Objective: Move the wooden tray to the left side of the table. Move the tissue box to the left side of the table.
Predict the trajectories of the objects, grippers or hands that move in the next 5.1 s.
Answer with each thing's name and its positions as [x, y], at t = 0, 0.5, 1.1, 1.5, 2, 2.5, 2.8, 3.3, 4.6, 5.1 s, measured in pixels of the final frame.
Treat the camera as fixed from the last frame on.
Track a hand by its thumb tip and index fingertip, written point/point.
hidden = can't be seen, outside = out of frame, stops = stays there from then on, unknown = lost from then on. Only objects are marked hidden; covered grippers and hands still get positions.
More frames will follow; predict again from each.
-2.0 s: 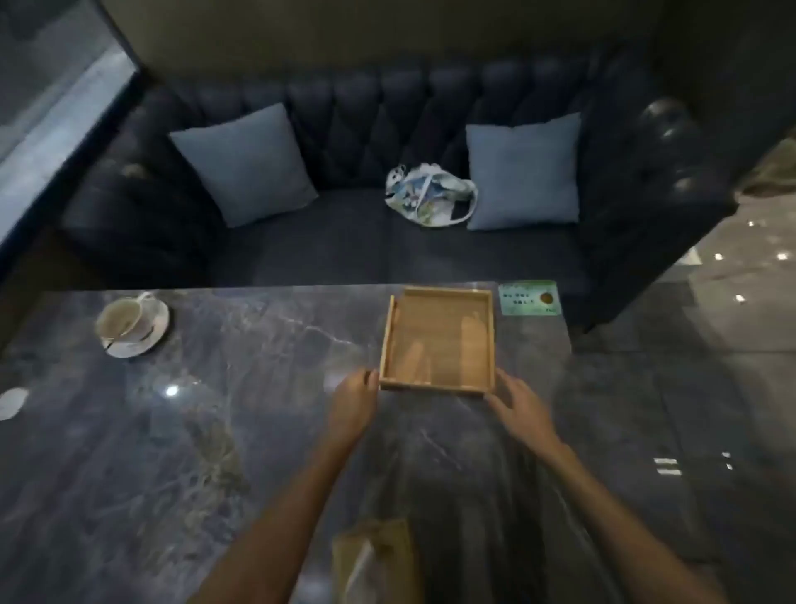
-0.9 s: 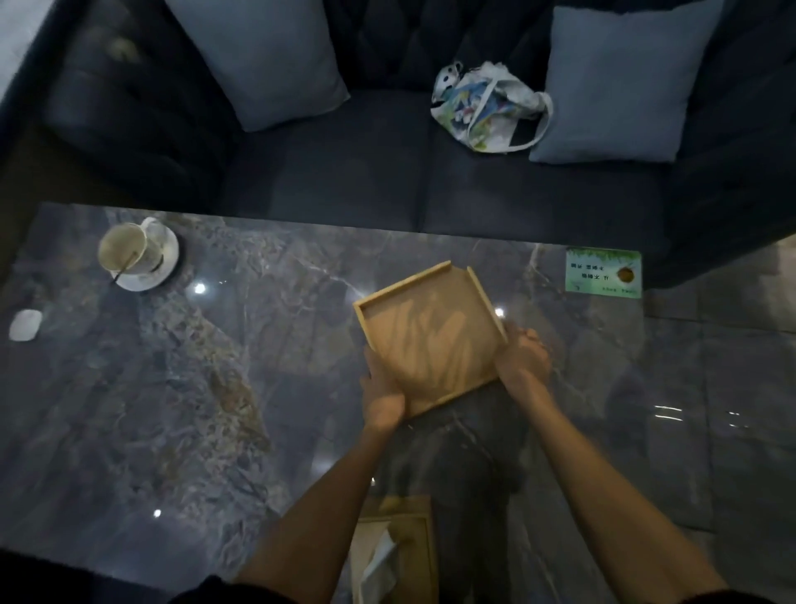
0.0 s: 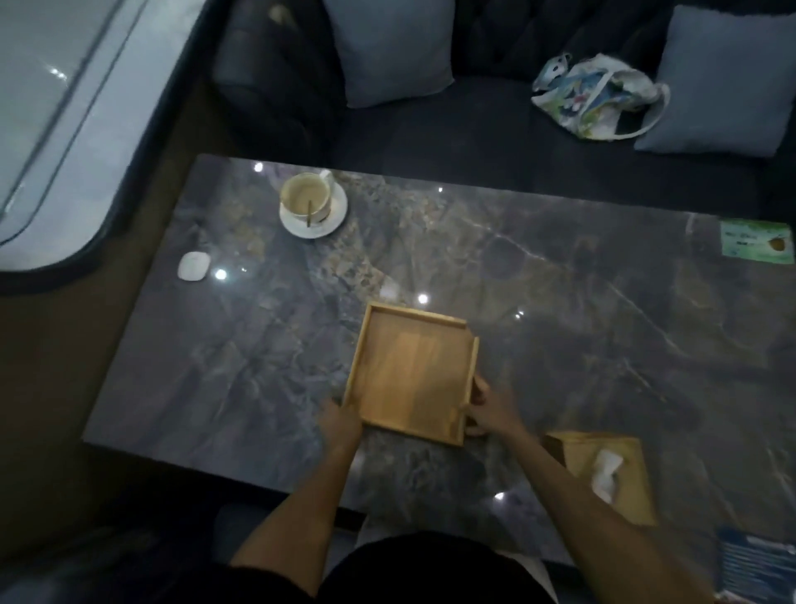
square wooden tray: [412, 374] [378, 385] [244, 366] [185, 349] [175, 337] [173, 336] [171, 334] [165, 328] stops
wooden tissue box: [606, 477] [606, 477] [606, 477] [606, 477] [606, 477] [606, 477] [606, 477] [606, 477] [619, 482] [698, 491]
left hand: [356, 403]/[340, 408] [333, 427]/[340, 432] [190, 404]/[198, 404] [130, 391]/[142, 384] [122, 378]/[132, 379] [117, 377]/[121, 375] [131, 361]/[140, 374] [250, 364]/[254, 372] [607, 501]/[594, 494] [679, 486]/[649, 469]
right hand: [457, 405]/[468, 373] [417, 391]/[431, 359] [264, 365]/[287, 336] [194, 340]/[226, 313] [188, 320]/[212, 299] [195, 322]/[216, 302] [186, 330]/[218, 317] [332, 384]/[338, 374] [659, 463]/[635, 449] [739, 505]/[737, 478]

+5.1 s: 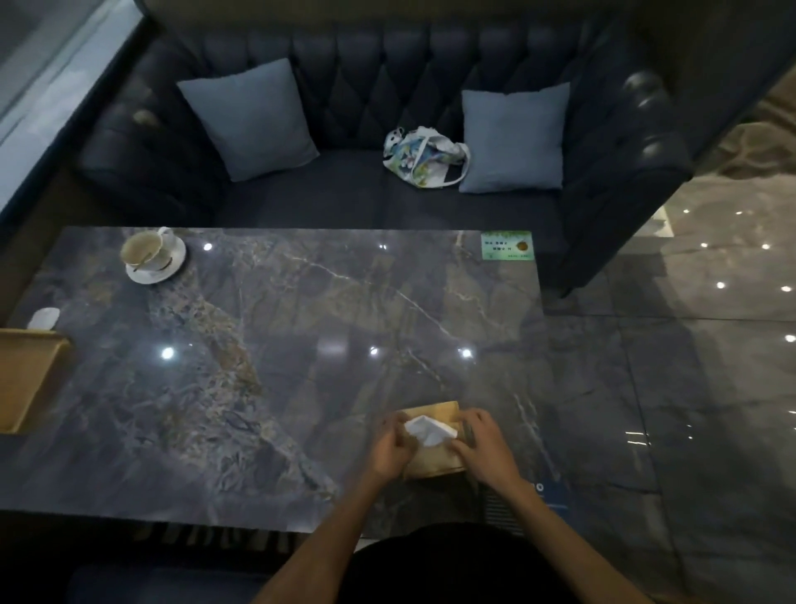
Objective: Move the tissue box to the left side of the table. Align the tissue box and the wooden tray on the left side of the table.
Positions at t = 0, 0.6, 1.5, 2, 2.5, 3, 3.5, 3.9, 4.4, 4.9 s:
wooden tissue box: [432, 441] [434, 442] [434, 442] [431, 441] [378, 451] [242, 462] [213, 456] [141, 453] outside outside
left hand: [412, 438]/[406, 433] [415, 426]/[404, 430] [400, 411]/[401, 420] [400, 442]/[401, 432] [355, 472]/[354, 445] [222, 484]/[225, 458] [185, 491]/[199, 471] [121, 489]/[135, 475] outside outside
right hand: [450, 443]/[453, 423] [449, 427]/[447, 418] [447, 412]/[449, 418] [456, 429]/[456, 427] [399, 452]/[407, 437] [269, 486]/[275, 448] [248, 468]/[254, 455] [178, 452]/[181, 437] [9, 467]/[19, 456] outside

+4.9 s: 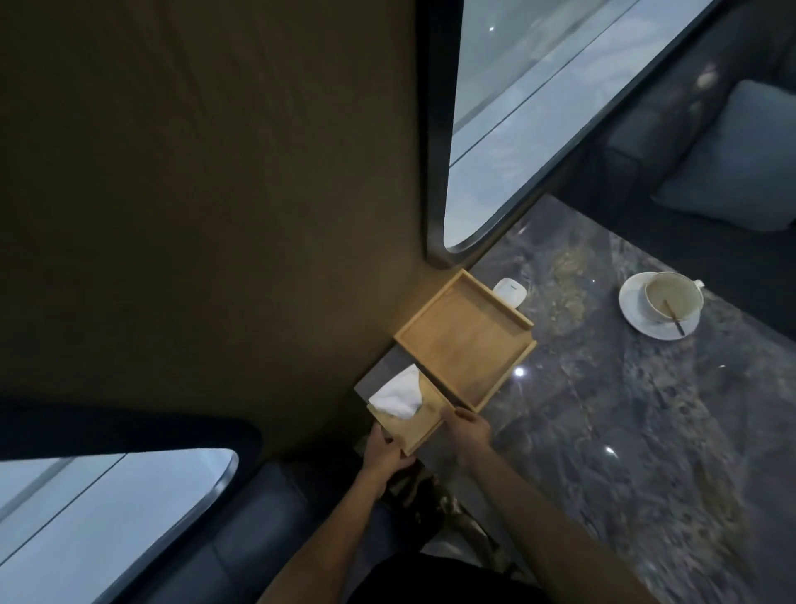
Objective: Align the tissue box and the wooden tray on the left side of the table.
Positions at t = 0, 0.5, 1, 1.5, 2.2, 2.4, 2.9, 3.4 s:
wooden tissue box: [409, 411] [400, 388] [386, 378] [388, 376] stops
left hand: [409, 435]/[397, 416] [400, 420]/[393, 405] [381, 404]/[371, 390] [382, 407]/[371, 391] [386, 402]/[372, 389] [394, 386]/[384, 397] [427, 434]/[401, 394] [400, 408]/[401, 408]
right hand: [441, 412]/[450, 417] [430, 384]/[441, 395] [415, 374]/[427, 384] [485, 387]/[497, 391] [482, 396]/[476, 395] [474, 405]/[479, 396] [452, 447]/[459, 415] [481, 434]/[484, 409]

